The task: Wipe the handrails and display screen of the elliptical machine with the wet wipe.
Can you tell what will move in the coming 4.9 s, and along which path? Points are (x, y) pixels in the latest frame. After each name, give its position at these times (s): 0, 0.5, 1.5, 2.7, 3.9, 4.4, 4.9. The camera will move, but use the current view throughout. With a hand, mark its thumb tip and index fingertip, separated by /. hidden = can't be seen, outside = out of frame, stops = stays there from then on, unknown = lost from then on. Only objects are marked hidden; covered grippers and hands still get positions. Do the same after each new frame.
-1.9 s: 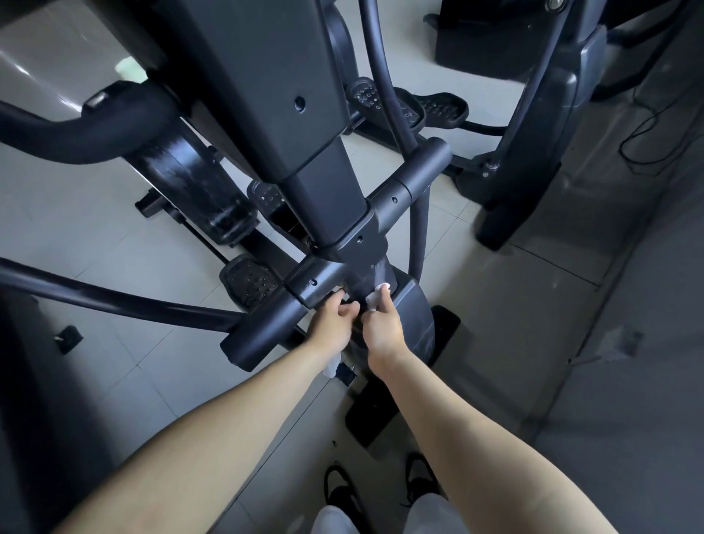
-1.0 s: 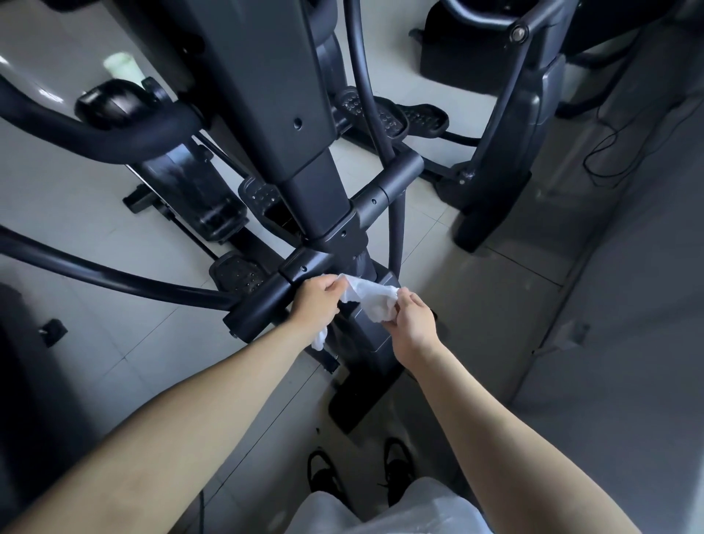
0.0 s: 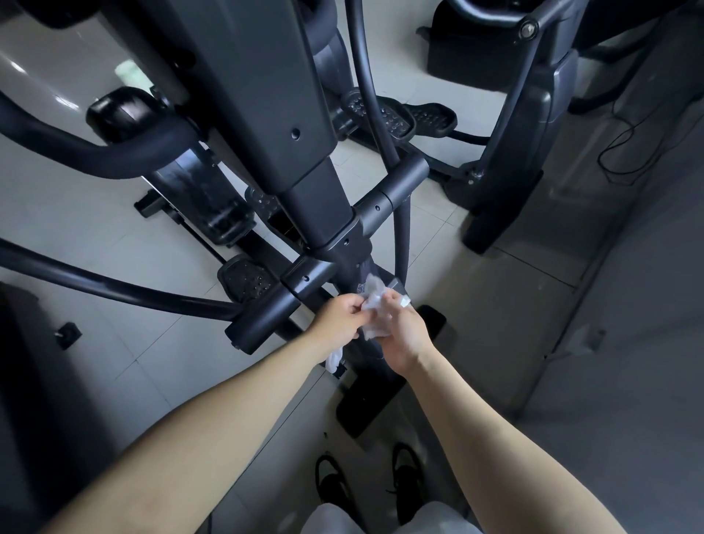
white wet wipe: (377, 307) (377, 288) (372, 261) (372, 289) (369, 291) (371, 296) (363, 266)
white wet wipe: (333, 359) (331, 353) (322, 348) (323, 354) (324, 357) (336, 352) (334, 347)
left hand: (375, 308)/(376, 314) (347, 294)/(341, 290) (338, 287)/(342, 289) (338, 296)/(340, 279) (344, 300)/(343, 283) (352, 303)/(356, 302) (345, 288)/(344, 290)
right hand: (382, 295)/(372, 297) (384, 282)/(384, 277) (349, 288)/(363, 253) (371, 287)/(337, 304) (368, 293)/(345, 296) (359, 305)/(361, 320) (364, 262)/(363, 252)

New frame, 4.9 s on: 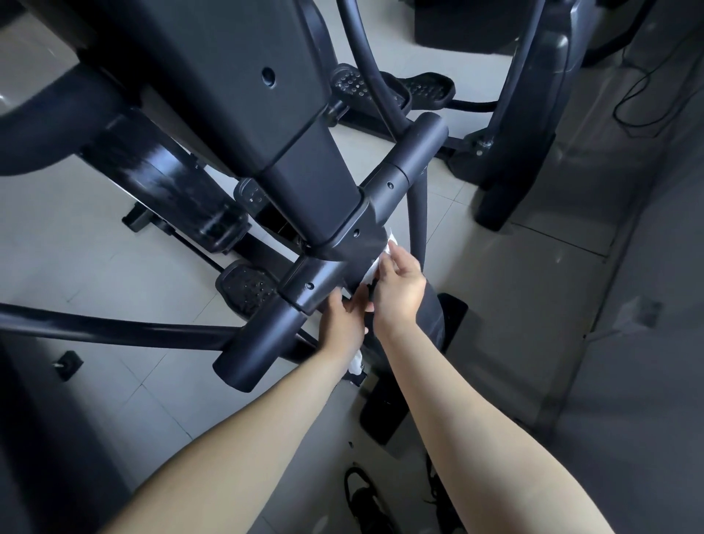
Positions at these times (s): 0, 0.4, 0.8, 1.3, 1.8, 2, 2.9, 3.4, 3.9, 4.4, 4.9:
white wet wipe: (380, 259) (384, 261) (402, 268) (402, 260) (396, 241) (402, 267) (378, 270) (383, 300) (399, 341) (399, 314) (401, 317)
white wet wipe: (355, 362) (349, 363) (349, 368) (349, 368) (351, 370) (350, 370) (351, 374) (351, 377) hidden hidden hidden
right hand: (381, 254)/(378, 242) (383, 277)/(378, 252) (393, 281)/(391, 265) (395, 271)/(390, 248) (382, 267)/(382, 226) (385, 291)/(391, 260) (352, 300)/(369, 276) (369, 314)/(360, 324) (417, 340)/(405, 344) (418, 307)/(410, 314) (447, 322)/(430, 323)

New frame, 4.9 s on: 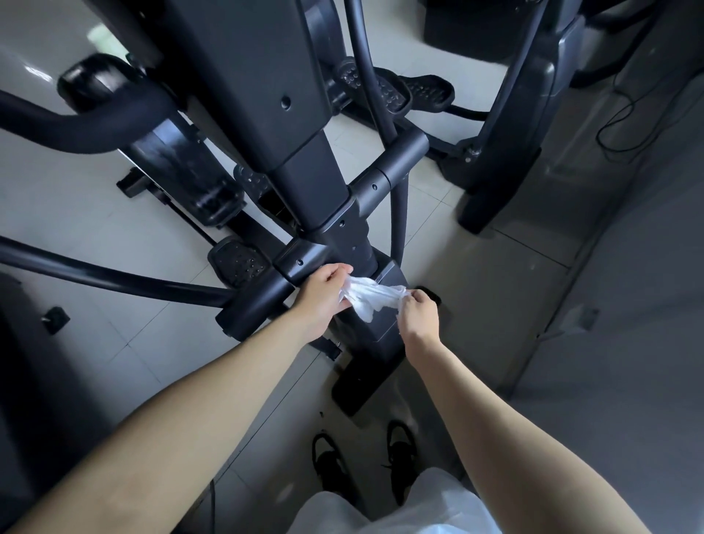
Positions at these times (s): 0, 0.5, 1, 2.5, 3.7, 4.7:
white wet wipe: (372, 296) (392, 323) (367, 301) (367, 258) (385, 258) (339, 272)
white wet wipe: hidden (358, 297) (342, 310) (335, 305) (343, 313) (330, 337)
left hand: (342, 272)/(353, 272) (350, 279)/(364, 266) (350, 293)/(362, 272) (333, 278)/(330, 276) (339, 284)/(335, 267) (335, 284)/(341, 294)
right hand: (408, 304)/(394, 303) (397, 294)/(388, 292) (380, 287)/(374, 296) (375, 249)/(378, 241) (366, 283)/(368, 249) (343, 279)/(350, 253)

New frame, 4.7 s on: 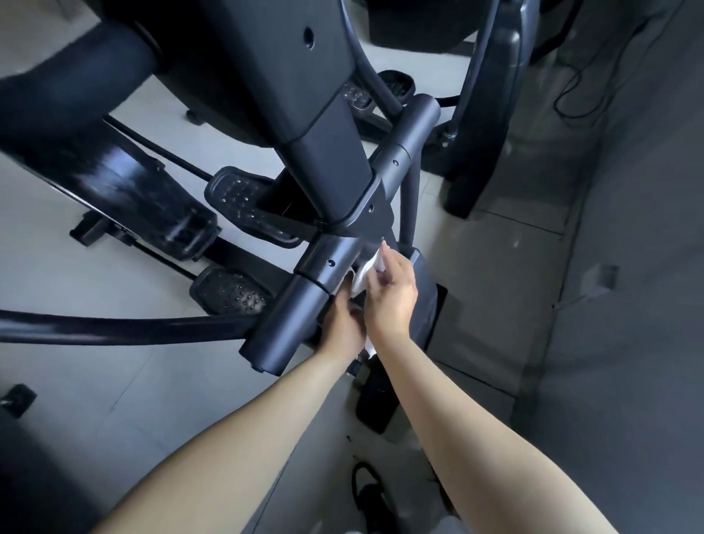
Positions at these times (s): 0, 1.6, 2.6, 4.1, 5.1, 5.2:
white wet wipe: (367, 271) (374, 282) (361, 277) (386, 283) (376, 295) (391, 294)
white wet wipe: (370, 349) (376, 356) (373, 348) (373, 360) stops
left hand: (364, 286)/(370, 297) (380, 304)/(388, 300) (361, 317)/(372, 303) (382, 307)/(376, 291) (375, 319)/(363, 296) (362, 331)/(352, 291)
right hand: (374, 277)/(376, 247) (366, 289)/(380, 276) (360, 272)/(364, 278) (387, 298)/(377, 275) (384, 302)/(379, 299) (397, 298)/(395, 298)

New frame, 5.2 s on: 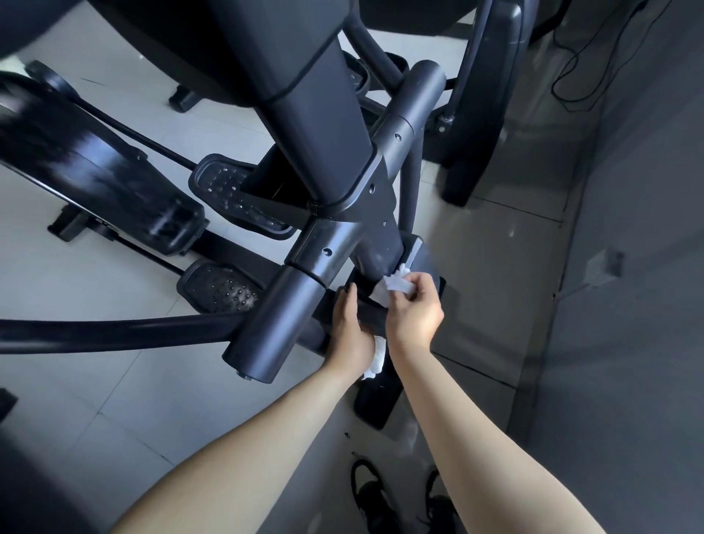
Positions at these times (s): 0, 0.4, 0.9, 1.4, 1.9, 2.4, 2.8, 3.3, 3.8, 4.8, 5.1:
white wet wipe: (394, 285) (392, 246) (393, 272) (413, 273) (395, 266) (389, 266) (425, 300) (408, 312) (413, 304) (391, 292) (432, 308)
white wet wipe: (375, 358) (374, 360) (374, 358) (385, 339) (385, 351) (386, 346) (390, 342) (386, 345) (387, 345) (381, 344) (386, 333)
left hand: (363, 326)/(351, 283) (369, 313)/(359, 282) (369, 321)/(353, 288) (372, 337)/(377, 286) (376, 335)/(371, 285) (384, 320)/(404, 306) (376, 325)/(377, 291) (375, 326)/(377, 296) (373, 327)/(375, 296) (362, 324)/(376, 318) (371, 327)/(395, 314)
right hand: (400, 289)/(399, 290) (387, 260)/(389, 233) (399, 285)/(395, 260) (404, 299)/(410, 264) (391, 288)/(387, 261) (390, 289)/(384, 266) (421, 316)/(424, 291) (394, 325)/(411, 299) (400, 320)/(414, 289) (394, 313)/(386, 293) (421, 322)/(423, 297)

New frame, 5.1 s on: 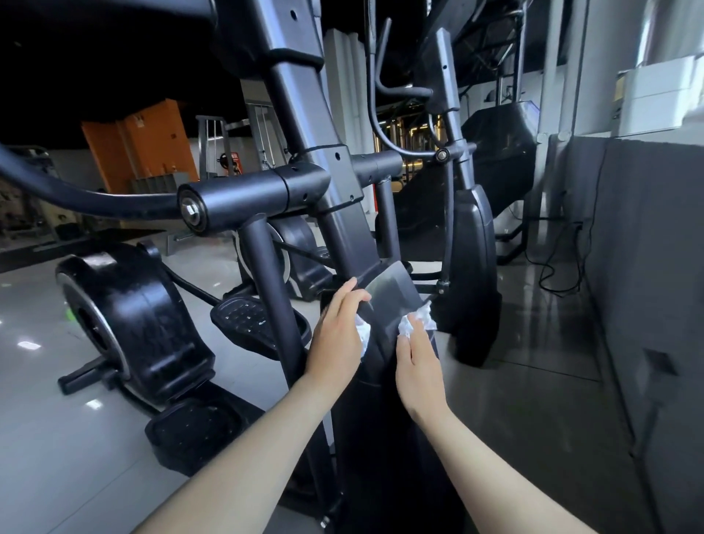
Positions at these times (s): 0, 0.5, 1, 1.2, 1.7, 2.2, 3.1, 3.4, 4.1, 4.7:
white wet wipe: (417, 322) (418, 294) (413, 285) (435, 335) (428, 336) (421, 350) (394, 355) (403, 391) (429, 447) (434, 420)
left hand: (344, 323)/(369, 301) (380, 319)/(378, 287) (379, 319)/(380, 292) (380, 319)/(381, 293) (382, 323)/(385, 309) (382, 394)/(369, 376) (378, 395)/(360, 344) (390, 418)/(383, 369) (407, 438)/(395, 396) (407, 447)/(393, 394)
right hand: (405, 336)/(407, 314) (410, 302)/(412, 283) (407, 294)/(409, 273) (424, 341)/(429, 326) (413, 347)/(424, 326) (402, 376)/(408, 347) (385, 356)/(395, 332) (393, 388)/(414, 363) (418, 450)/(423, 446) (430, 432)/(423, 420)

